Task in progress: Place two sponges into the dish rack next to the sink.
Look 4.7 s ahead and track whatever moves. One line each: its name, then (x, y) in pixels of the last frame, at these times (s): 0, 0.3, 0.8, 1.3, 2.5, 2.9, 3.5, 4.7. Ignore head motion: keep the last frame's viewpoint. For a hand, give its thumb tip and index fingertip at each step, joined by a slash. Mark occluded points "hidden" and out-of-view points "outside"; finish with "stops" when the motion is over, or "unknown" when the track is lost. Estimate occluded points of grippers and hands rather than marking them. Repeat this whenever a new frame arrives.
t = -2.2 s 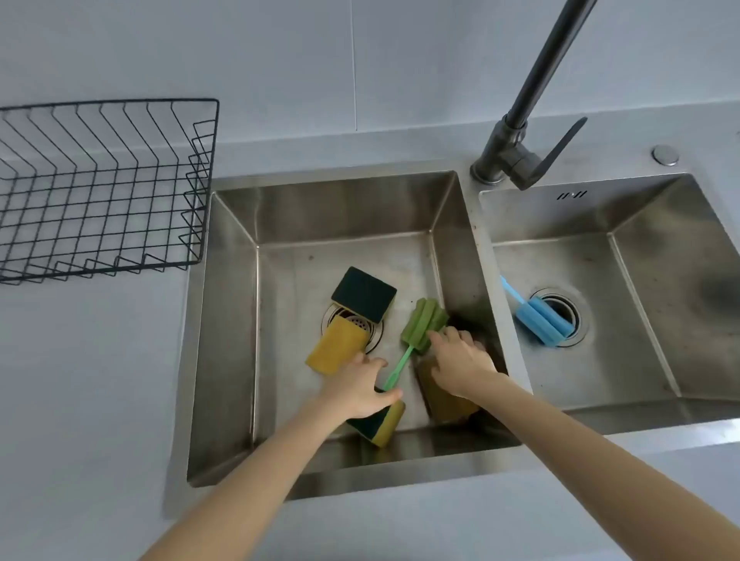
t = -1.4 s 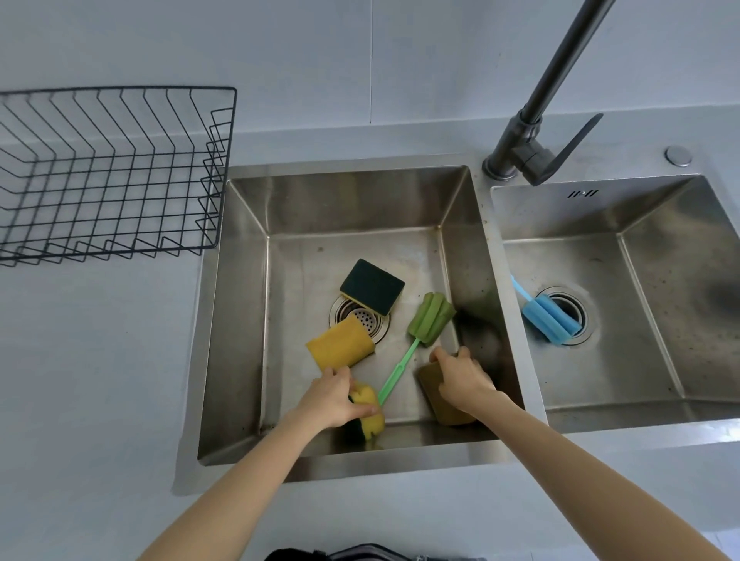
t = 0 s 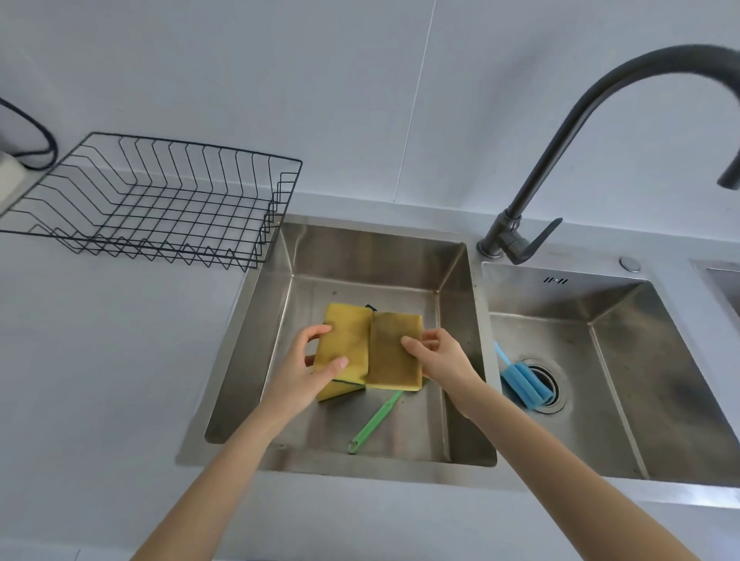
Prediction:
stained yellow sponge: (345, 344) (333, 323) (238, 253) (156, 187) (186, 184) (210, 193) stops
brownish worn sponge: (394, 350) (385, 334) (313, 264) (260, 188) (244, 196) (252, 200) stops
left hand: (346, 357)/(333, 326) (335, 342)/(310, 304) (234, 272)/(222, 239) (151, 194)/(147, 178) (183, 184)/(187, 184) (207, 195)/(208, 194) (214, 203)/(201, 183) (322, 233)/(324, 200)
right hand: (402, 334)/(413, 335) (393, 321)/(403, 318) (328, 256)/(341, 256) (271, 179)/(287, 186) (246, 197)/(245, 178) (250, 214)/(253, 188) (245, 215)/(248, 188) (353, 253)/(361, 217)

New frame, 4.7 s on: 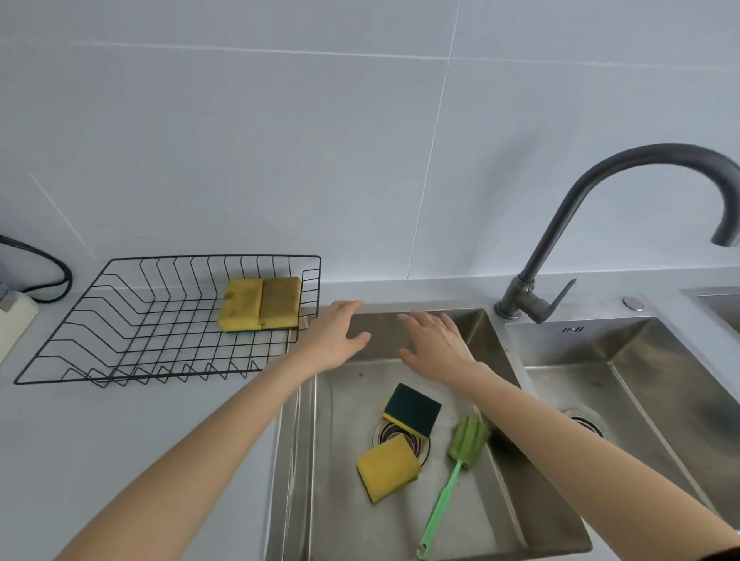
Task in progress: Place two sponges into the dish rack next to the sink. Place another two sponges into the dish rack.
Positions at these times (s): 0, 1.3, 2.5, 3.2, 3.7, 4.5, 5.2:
golden yellow sponge: (387, 467) (394, 466) (402, 373) (355, 340) (249, 327) (112, 314) (128, 312)
bright yellow sponge with dark green pad: (412, 411) (409, 399) (443, 363) (406, 326) (312, 311) (199, 286) (194, 305)
left hand: (372, 332)/(364, 298) (401, 463)/(384, 436) (394, 358)/(379, 357) (347, 335)/(330, 314) (241, 321)/(228, 305) (98, 310)/(83, 304) (115, 308)/(103, 302)
right hand: (401, 346)/(399, 308) (419, 419)/(416, 384) (459, 350)/(452, 344) (411, 322)/(418, 315) (316, 305)/(333, 298) (202, 280)/(225, 279) (208, 298)/(216, 286)

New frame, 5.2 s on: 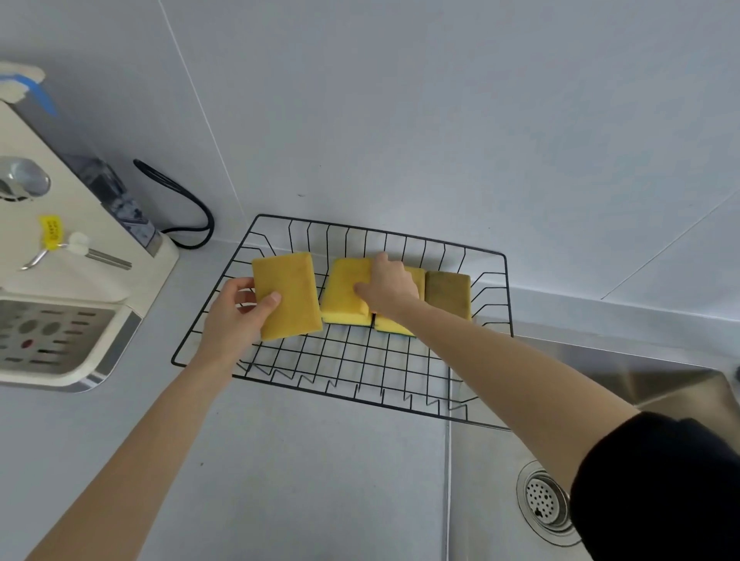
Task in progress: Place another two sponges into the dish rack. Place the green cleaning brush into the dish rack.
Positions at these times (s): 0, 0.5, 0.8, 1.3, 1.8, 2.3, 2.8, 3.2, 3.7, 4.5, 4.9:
golden yellow sponge: (287, 295) (295, 286) (298, 281) (311, 280) (312, 279) (313, 278) (307, 282) stops
left hand: (275, 289)/(258, 275) (285, 276)/(267, 265) (284, 268)/(270, 259) (296, 264)/(284, 253) (324, 293)/(301, 262) (331, 301)/(309, 266) (348, 301)/(335, 264) (424, 333)/(410, 279) (643, 430)/(619, 355) outside (687, 555)/(639, 492)
right hand: (365, 285)/(373, 271) (344, 313)/(353, 273) (352, 322)/(357, 272) (357, 313)/(361, 268) (357, 313)/(361, 268) (358, 314)/(365, 266) (394, 315)/(397, 263) (483, 361)/(490, 297) (692, 462)/(703, 386) outside outside/(717, 485)

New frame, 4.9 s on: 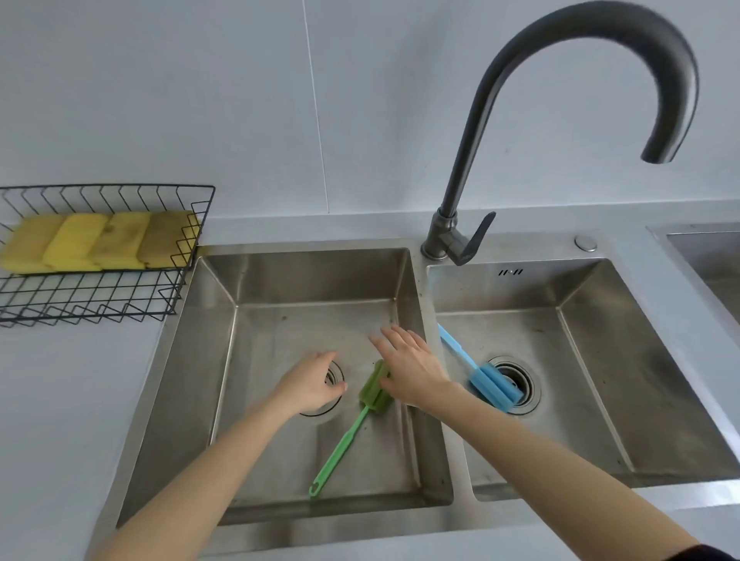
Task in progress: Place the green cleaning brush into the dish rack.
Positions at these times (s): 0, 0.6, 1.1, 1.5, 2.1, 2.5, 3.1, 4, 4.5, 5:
green sponge-head cleaning brush: (362, 415) (362, 415) (355, 409) (347, 390) (346, 351) (331, 354) (199, 282) (77, 227) (148, 247) (171, 254)
left hand: (345, 382)/(334, 351) (348, 435)/(340, 412) (336, 435)/(334, 427) (308, 402)/(312, 396) (294, 353)/(302, 344) (259, 338)/(259, 334) (191, 332)/(193, 288) (47, 278)/(49, 238) (106, 281)/(106, 253) (125, 277)/(124, 254)
right hand: (380, 370)/(369, 326) (376, 393)/(359, 367) (379, 385)/(370, 369) (385, 384)/(372, 360) (309, 351)/(305, 339) (298, 341)/(293, 332) (194, 232)/(194, 225) (122, 154)/(123, 163) (197, 208)/(202, 209) (219, 225)/(224, 228)

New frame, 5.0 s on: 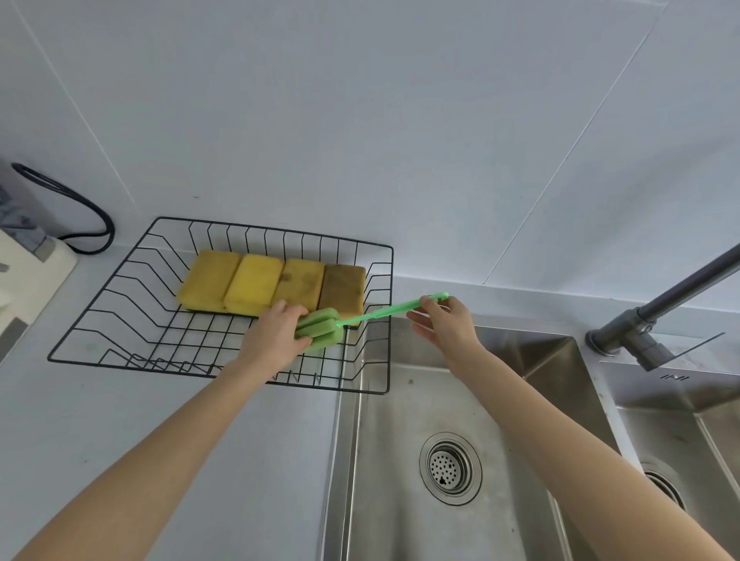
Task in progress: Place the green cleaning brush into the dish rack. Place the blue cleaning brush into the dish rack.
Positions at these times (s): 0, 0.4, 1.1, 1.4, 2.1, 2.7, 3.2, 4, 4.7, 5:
blue sponge-head cleaning brush: (641, 486) (641, 486) (641, 486) (641, 486) (641, 486) (641, 486) (641, 486) (636, 480) (709, 484) outside
left hand: (312, 334)/(306, 308) (314, 335)/(307, 301) (365, 329)/(353, 277) (434, 341)/(423, 283) (681, 408)/(655, 346) outside/(734, 402) (709, 481)/(681, 439) (671, 508)/(645, 492) outside/(699, 488) outside/(720, 476)
right hand: (422, 297)/(422, 299) (425, 299)/(435, 293) (458, 323)/(477, 284) (517, 354)/(531, 305) (731, 427)/(726, 377) outside (705, 479)/(686, 442) (656, 500)/(637, 477) (728, 507)/(701, 490) outside/(733, 470)

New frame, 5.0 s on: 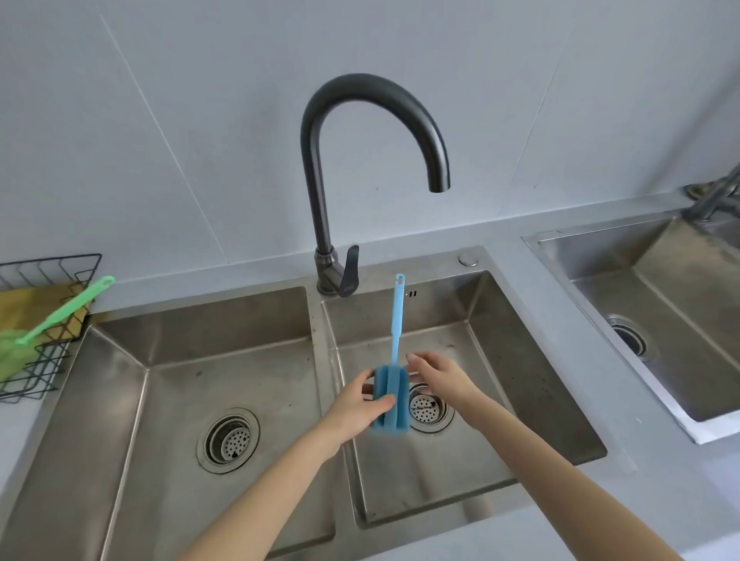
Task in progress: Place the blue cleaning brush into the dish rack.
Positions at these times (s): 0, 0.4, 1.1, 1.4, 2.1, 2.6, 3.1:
blue sponge-head cleaning brush: (394, 364) (364, 372) (176, 378) (76, 363) outside (28, 355) (35, 360)
left hand: (396, 391)/(384, 365) (347, 408)/(345, 367) (136, 427)/(144, 382) (27, 413)/(35, 363) outside outside outside
right hand: (409, 355)/(403, 357) (390, 315)/(384, 314) (232, 288)/(227, 302) (153, 272)/(144, 292) (88, 284)/(74, 291) (85, 310)/(89, 309) (74, 326)/(80, 323)

